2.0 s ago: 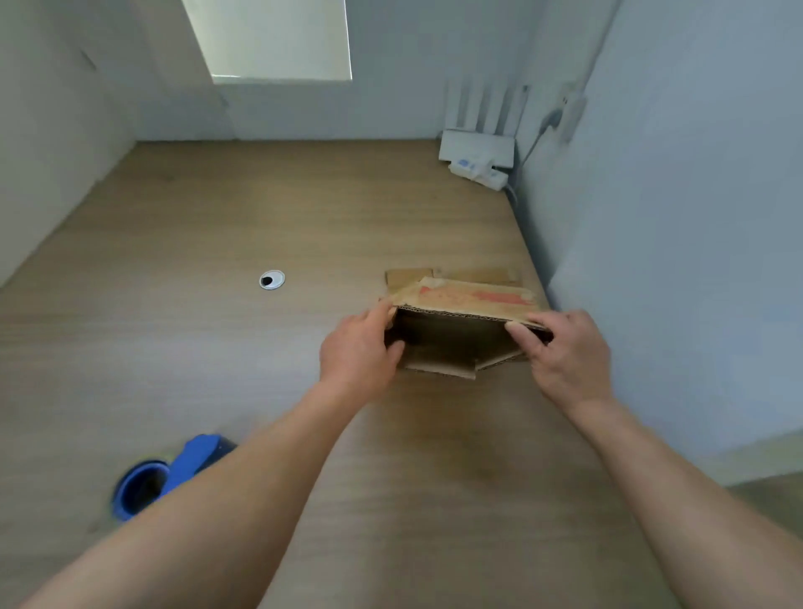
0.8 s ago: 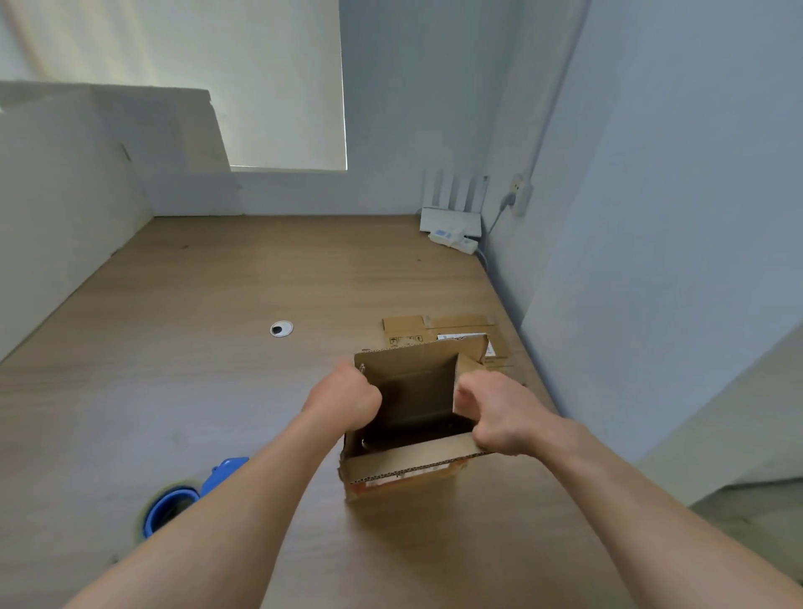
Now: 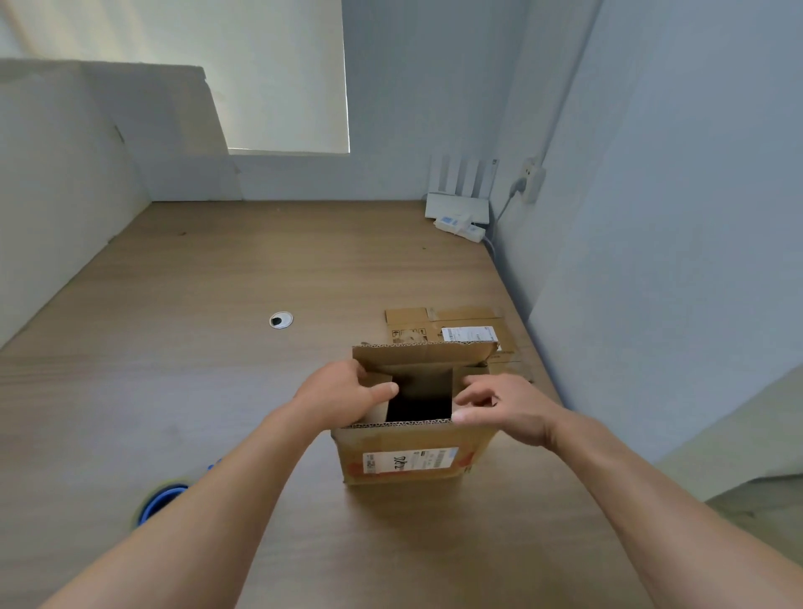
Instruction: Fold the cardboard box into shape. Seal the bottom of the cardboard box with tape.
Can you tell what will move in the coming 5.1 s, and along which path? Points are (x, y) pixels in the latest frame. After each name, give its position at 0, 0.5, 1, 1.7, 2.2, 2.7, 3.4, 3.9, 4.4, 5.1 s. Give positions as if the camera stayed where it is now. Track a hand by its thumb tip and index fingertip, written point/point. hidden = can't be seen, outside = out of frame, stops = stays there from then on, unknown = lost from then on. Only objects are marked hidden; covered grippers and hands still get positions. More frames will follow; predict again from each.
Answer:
brown cardboard box: (414, 421) (414, 419) (416, 415) (403, 418) (401, 410) (403, 394) (402, 435) (388, 498) (391, 481) (383, 478)
left hand: (393, 384)/(374, 385) (391, 422)/(338, 347) (390, 420)/(373, 363) (365, 367)/(347, 368) (363, 360)/(346, 358) (357, 351)/(342, 360) (355, 401)/(333, 391) (350, 442)/(334, 444) (341, 439)/(314, 417) (398, 507)/(361, 429)
right hand: (448, 409)/(451, 416) (451, 405)/(511, 340) (449, 401)/(474, 371) (447, 371)/(467, 355) (447, 358)/(447, 359) (446, 353)/(447, 352) (443, 402)/(451, 387) (444, 455)/(452, 451) (435, 424)/(439, 425) (404, 445)/(399, 406)

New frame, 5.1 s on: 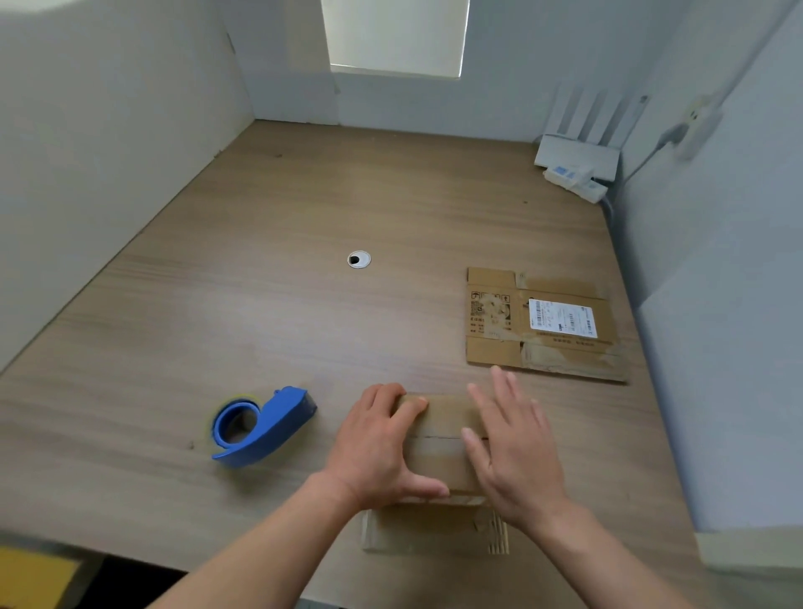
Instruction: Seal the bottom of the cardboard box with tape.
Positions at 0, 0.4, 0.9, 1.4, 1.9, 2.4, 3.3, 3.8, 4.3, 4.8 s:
blue tape dispenser: (261, 427) (261, 427) (269, 416) (382, 380) (399, 408) (408, 418) (381, 414) (382, 417) (390, 427) (423, 430)
left hand: (449, 489)/(423, 396) (343, 415)/(313, 391) (269, 431)/(254, 420) (359, 423)/(362, 391) (380, 432)/(378, 406) (382, 434)/(383, 408) (399, 388)/(349, 398) (413, 390)/(359, 396) (424, 408)/(373, 403) (459, 410)/(408, 398)
right hand: (467, 428)/(469, 382) (455, 446)/(462, 420) (456, 441)/(461, 427) (468, 445)/(462, 436) (470, 426)/(465, 384) (467, 414)/(467, 430) (496, 391)/(515, 415) (498, 395)/(516, 420) (514, 424)/(519, 456) (539, 439)/(533, 463)

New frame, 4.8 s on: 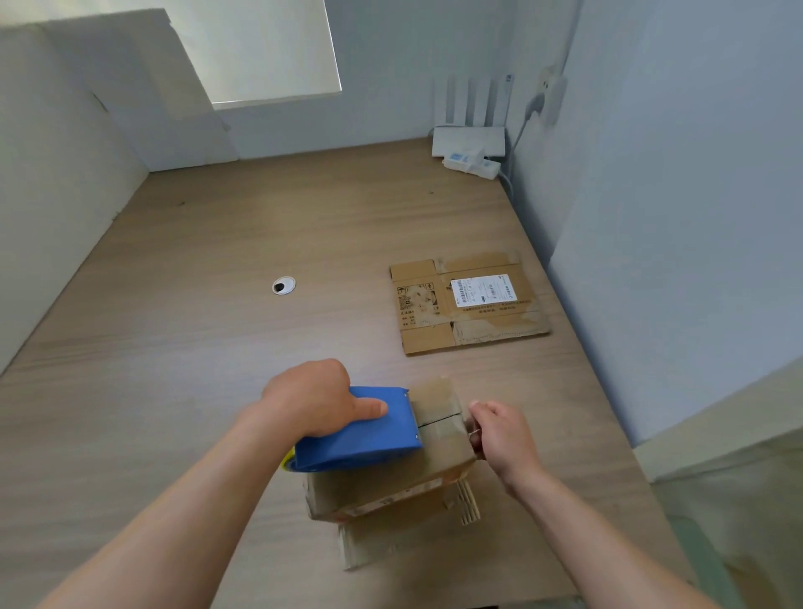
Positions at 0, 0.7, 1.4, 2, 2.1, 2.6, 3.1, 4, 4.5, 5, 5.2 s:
brown cardboard box: (395, 467) (384, 469) (381, 462) (373, 462) (373, 463) (370, 462) (366, 463) (369, 454) (381, 451) (400, 439) (395, 441)
blue tape dispenser: (358, 431) (358, 428) (310, 452) (217, 498) (225, 499) (244, 502) (205, 474) (194, 487) stops
left hand: (385, 401)/(338, 405) (385, 401)/(337, 406) (321, 424)/(270, 439) (220, 475)/(168, 492) (235, 477)/(181, 491) (251, 472)/(215, 475) (196, 487)/(177, 496) (324, 439)/(308, 423) (349, 426)/(332, 416) (372, 409)/(320, 387) (370, 408)/(323, 377)
right hand: (472, 406)/(469, 429) (436, 394)/(446, 378) (437, 395)/(435, 405) (438, 393)/(447, 423) (438, 393)/(448, 421) (436, 393)/(449, 424) (436, 394)/(447, 424) (431, 390)/(427, 409) (419, 424)/(429, 404) (435, 411)/(452, 361) (427, 432)/(444, 391)

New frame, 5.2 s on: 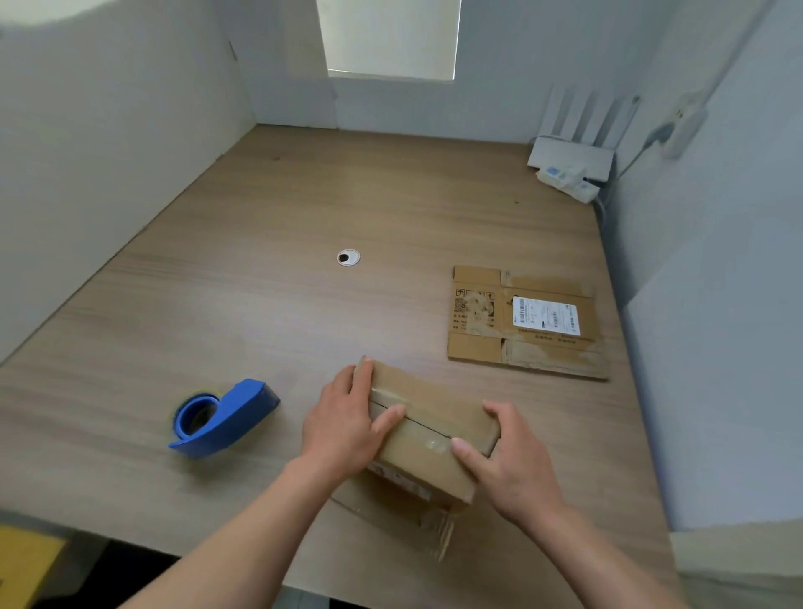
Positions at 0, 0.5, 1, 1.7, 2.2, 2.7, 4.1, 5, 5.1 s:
brown cardboard box: (420, 439) (376, 447) (356, 438) (356, 445) (342, 438) (334, 438) (334, 405) stops
blue tape dispenser: (223, 418) (223, 418) (223, 418) (223, 418) (223, 418) (237, 410) (349, 309) (370, 295) (370, 294)
left hand: (404, 400)/(366, 355) (403, 438)/(370, 373) (375, 436)/(366, 364) (339, 533)/(359, 423) (270, 440)/(258, 378) (233, 423)/(215, 420) (320, 327)/(301, 313) (341, 311)/(316, 295) (342, 309)/(318, 294)
right hand: (454, 441)/(481, 406) (419, 458)/(444, 497) (387, 375)/(417, 354) (383, 355)/(373, 368) (340, 404)/(379, 361) (326, 402)/(355, 375) (421, 333)/(394, 289) (420, 287)/(405, 276) (418, 287)/(405, 276)

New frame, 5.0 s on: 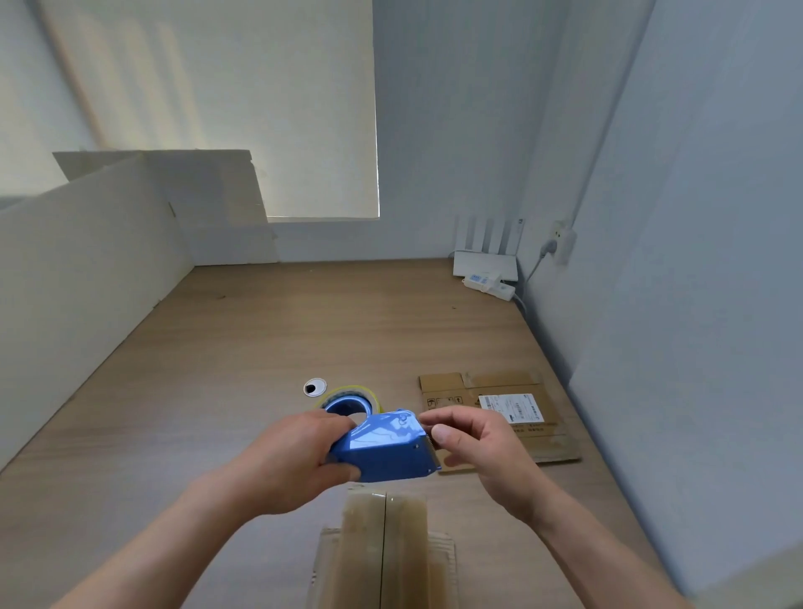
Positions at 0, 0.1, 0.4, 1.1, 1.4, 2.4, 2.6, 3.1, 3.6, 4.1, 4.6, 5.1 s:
brown cardboard box: (384, 559) (384, 559) (384, 559) (384, 559) (384, 559) (384, 559) (384, 559) (362, 588) (358, 593) stops
blue tape dispenser: (376, 439) (376, 439) (376, 442) (370, 459) (358, 463) (300, 478) (298, 481) (301, 483) (273, 494) (280, 493) (240, 544) (231, 572)
left hand: (359, 465)/(337, 457) (360, 463)/(339, 455) (357, 465)/(337, 456) (344, 483)/(328, 472) (351, 477)/(322, 471) (316, 463)/(282, 475) (316, 467)/(281, 477) (320, 469)/(283, 480) (292, 485)/(258, 492) (304, 477)/(265, 471) (237, 597)/(215, 583) (361, 490)/(365, 478)
right hand: (437, 431)/(416, 421) (435, 431)/(416, 420) (442, 424)/(418, 424) (422, 438)/(415, 430) (412, 430)/(407, 439) (426, 485)/(421, 503) (424, 487)/(420, 506) (372, 512)/(393, 470) (368, 523)/(390, 472) (365, 523)/(390, 474) (367, 523)/(389, 473) (368, 525)/(386, 482)

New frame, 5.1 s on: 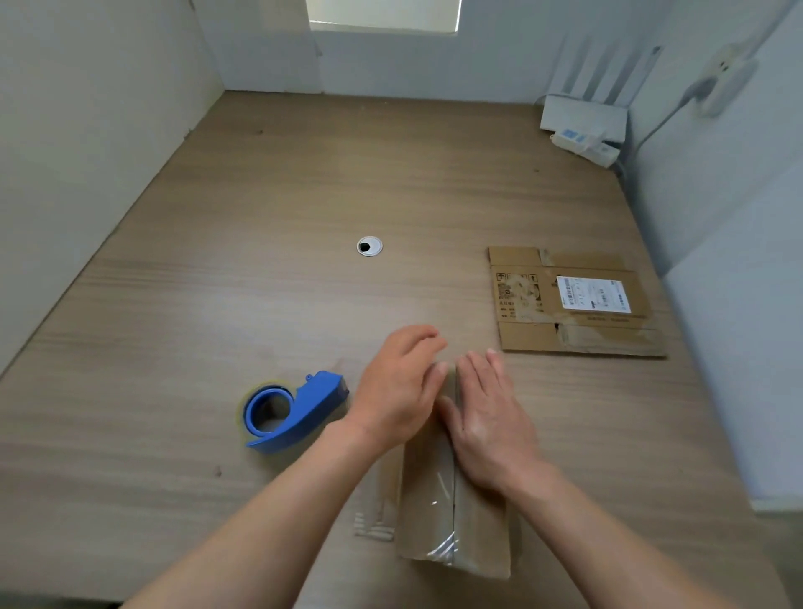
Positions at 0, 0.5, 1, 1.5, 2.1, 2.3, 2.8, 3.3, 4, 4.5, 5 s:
brown cardboard box: (452, 471) (454, 472) (452, 472) (461, 470) (510, 460) (506, 461) (487, 469) (467, 462) (482, 464) stops
blue tape dispenser: (295, 411) (295, 411) (295, 411) (295, 411) (295, 411) (295, 411) (295, 411) (298, 404) (370, 355) (433, 355) (385, 371)
left hand: (441, 360)/(441, 347) (440, 353)/(435, 379) (428, 344)/(427, 378) (463, 422)/(399, 367) (468, 408)/(431, 355) (455, 417)/(426, 391) (413, 406)/(380, 362) (303, 430)/(287, 415) (335, 387)/(344, 361) (420, 375)/(385, 364) (397, 350)/(361, 371)
right hand: (445, 395)/(459, 353) (463, 363)/(460, 379) (483, 364)/(468, 363) (507, 373)/(500, 396) (587, 520)/(630, 462) (586, 478)/(615, 420) (493, 477)/(511, 389) (473, 476)/(480, 412) (447, 365)/(467, 287) (501, 336)/(506, 345) (512, 352)/(514, 367)

